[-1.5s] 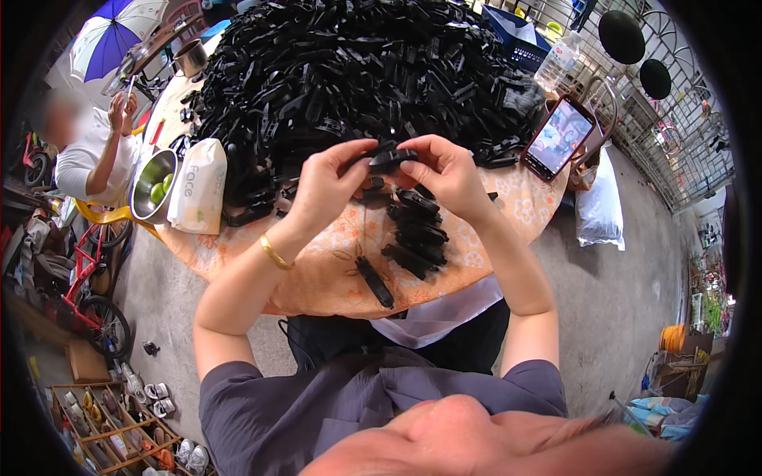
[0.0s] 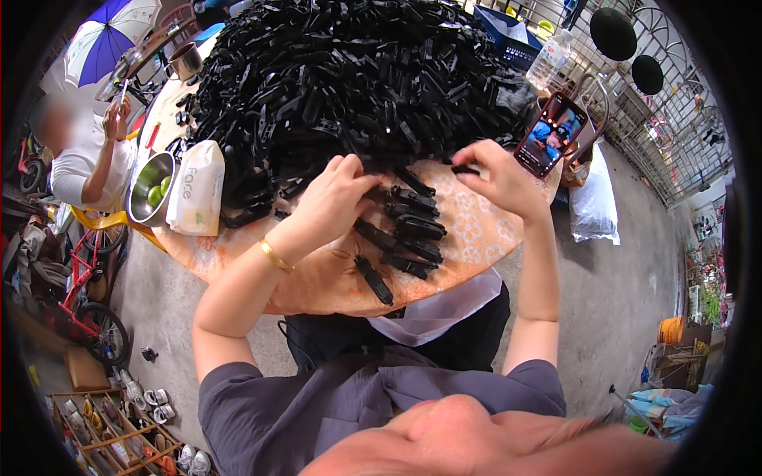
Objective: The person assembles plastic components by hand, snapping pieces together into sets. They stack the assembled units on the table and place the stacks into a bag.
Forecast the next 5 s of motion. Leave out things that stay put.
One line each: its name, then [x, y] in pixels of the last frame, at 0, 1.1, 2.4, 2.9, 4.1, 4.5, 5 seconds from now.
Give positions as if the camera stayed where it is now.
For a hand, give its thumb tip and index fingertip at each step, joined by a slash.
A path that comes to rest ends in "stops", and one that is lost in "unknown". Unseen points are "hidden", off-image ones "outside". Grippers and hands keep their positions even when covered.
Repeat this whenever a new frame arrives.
black plastic clip: [379, 194] [373, 162] [380, 259] stops
black plastic clip: hidden hidden [371, 160] [377, 158] [411, 230] stops
left hand: [367, 200]/[371, 185] [359, 168]/[360, 141] [347, 157]/[341, 144] [362, 165]/[364, 146] [336, 181]/[338, 170] [349, 156]/[352, 136] [368, 167]/[366, 145]
right hand: [463, 175]/[463, 160] [375, 171]/[371, 133] [375, 171]/[377, 147] [379, 165]/[379, 134] [408, 129]/[406, 124] [376, 166]/[367, 150] [381, 163]/[381, 135]

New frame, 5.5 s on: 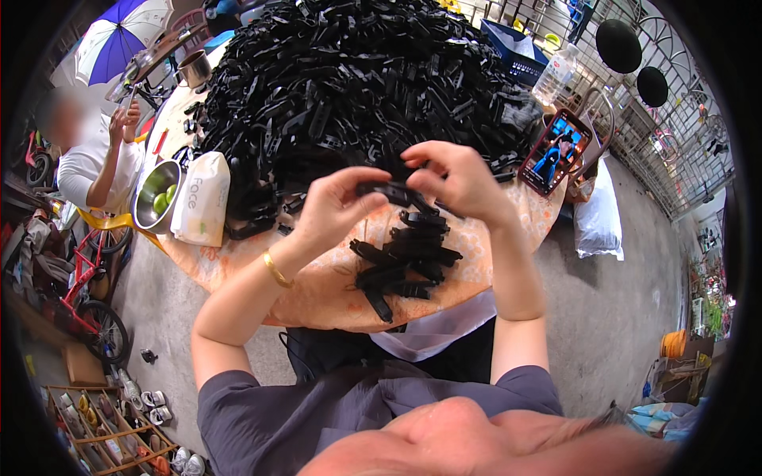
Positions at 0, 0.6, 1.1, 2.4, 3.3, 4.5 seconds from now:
black plastic clip: hidden hidden [396, 188] [397, 187] [395, 222] hidden
left hand: [380, 200]/[384, 178] [384, 205]/[405, 190] [378, 196]/[387, 190] [381, 199]/[389, 165] [380, 191]/[369, 165] [369, 169]/[375, 176]
right hand: [407, 181]/[410, 160] [421, 210]/[416, 201] [415, 173]/[407, 158] [400, 200]/[398, 175] [418, 204]/[424, 191] [391, 192]/[381, 182]

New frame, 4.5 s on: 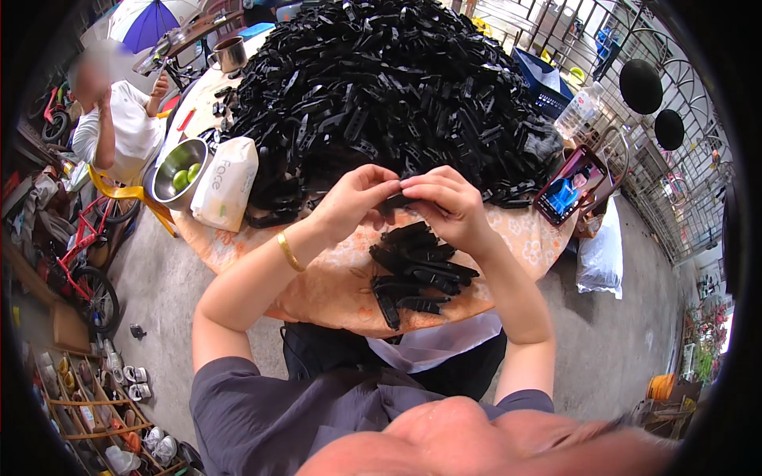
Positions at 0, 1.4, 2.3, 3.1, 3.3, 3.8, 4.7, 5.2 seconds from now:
black plastic clip: [399, 198] [424, 243] hidden hidden hidden hidden hidden hidden
black plastic clip: hidden hidden [398, 204] [416, 197] [423, 248] [422, 244] hidden hidden
left hand: [395, 178]/[399, 186] [401, 220]/[409, 202] [397, 185]/[399, 192] [404, 209]/[412, 184] [414, 258]/[437, 233] [409, 216]/[413, 195] [395, 181]/[405, 187] [398, 207]/[401, 181]
right hand: [415, 202]/[407, 191] [444, 211]/[453, 200] [413, 211]/[410, 191] [422, 210]/[424, 185] [434, 207]/[441, 193] [438, 213]/[432, 195] [423, 196]/[419, 183] [417, 210]/[417, 180]

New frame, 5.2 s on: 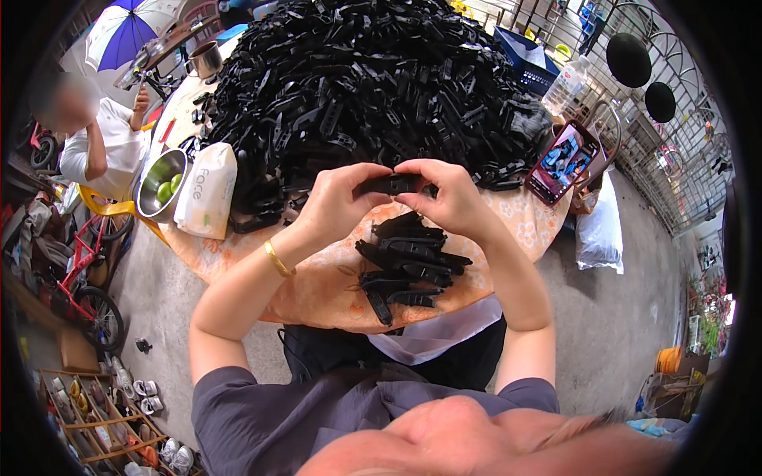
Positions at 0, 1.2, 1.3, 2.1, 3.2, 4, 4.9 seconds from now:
black plastic clip: [394, 184] [418, 240] [418, 240] [418, 240] hidden hidden hidden
black plastic clip: hidden [365, 165] [365, 163] [382, 182] [407, 212] [427, 229] hidden
left hand: [382, 199]/[383, 172] [361, 192]/[358, 156] [366, 191]/[363, 151] [379, 194]/[382, 154] [399, 223]/[409, 195] [410, 223]/[421, 204] [368, 160]/[375, 151]
right hand: [401, 200]/[399, 170] [404, 185]/[397, 168] [401, 187]/[394, 169] [395, 194]/[391, 173] [405, 164]/[395, 164] [430, 182]/[442, 169] [425, 154]/[428, 137]

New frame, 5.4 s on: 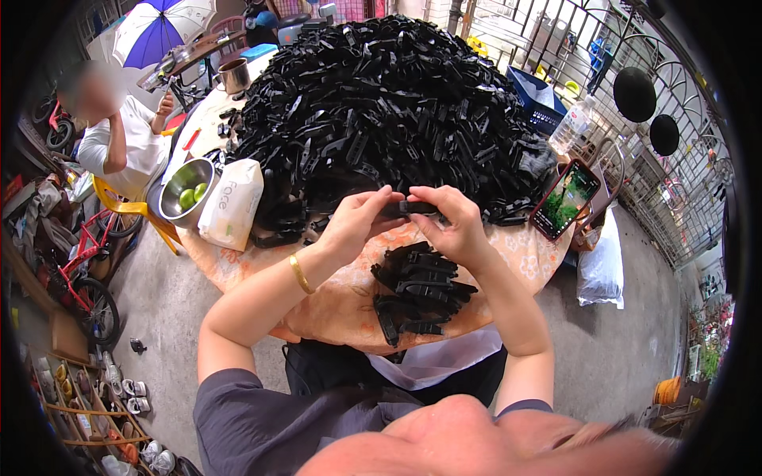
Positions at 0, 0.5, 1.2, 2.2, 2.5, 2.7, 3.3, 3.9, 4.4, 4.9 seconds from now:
black plastic clip: [388, 326] [388, 326] [388, 326] [388, 326] [388, 326] [388, 326] [388, 326] [388, 326] [388, 326] [388, 354]
bunch of assembled black clips: [423, 288] [423, 288] [423, 288] [403, 286] [411, 301] [416, 316] [409, 274] [416, 289] [405, 355] hidden
left hand: [390, 194]/[403, 195] [400, 218]/[404, 189] [397, 220]/[410, 207] [415, 395]/[431, 378] [393, 400]/[409, 398] [394, 404]/[407, 403] [401, 404]/[413, 403] [399, 400]/[410, 400] [401, 401]/[411, 401] [406, 389]/[419, 385]
right hand: [417, 215]/[414, 190] [414, 226]/[417, 197] [430, 289]/[423, 215] [404, 322]/[391, 256] [414, 329]/[413, 280] [420, 344]/[419, 306] [415, 375]/[422, 355] [396, 302]/[396, 264] [415, 365]/[429, 346] [383, 365]/[378, 346]

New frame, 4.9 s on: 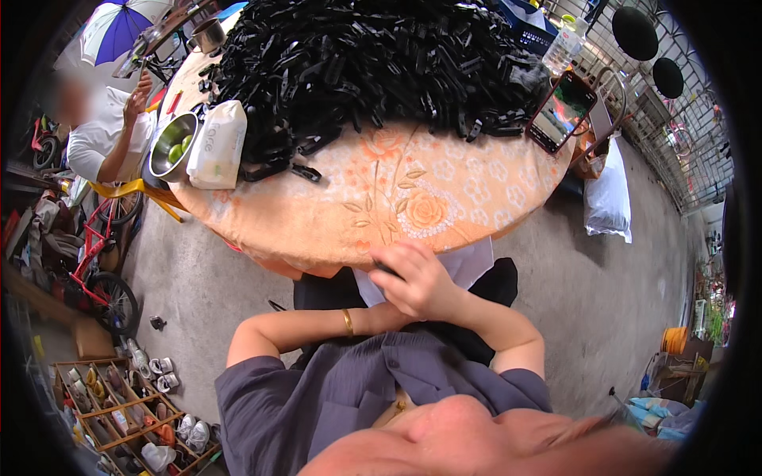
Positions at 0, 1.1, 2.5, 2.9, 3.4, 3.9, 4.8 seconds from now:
black plastic clip: hidden hidden hidden [379, 141] [377, 147] [393, 127] [407, 136]
left hand: [417, 318]/[429, 312] [408, 172]/[393, 129] [382, 158]/[390, 137] [376, 150]/[381, 130] [355, 161]/[360, 143] [391, 132]/[390, 120] [403, 147]/[410, 128]
right hand: [387, 288]/[380, 266] [415, 81]/[418, 57] [438, 97]/[434, 91] [412, 175]/[403, 165] [415, 134]/[418, 124] [407, 132]/[398, 115] [420, 132]/[415, 125]

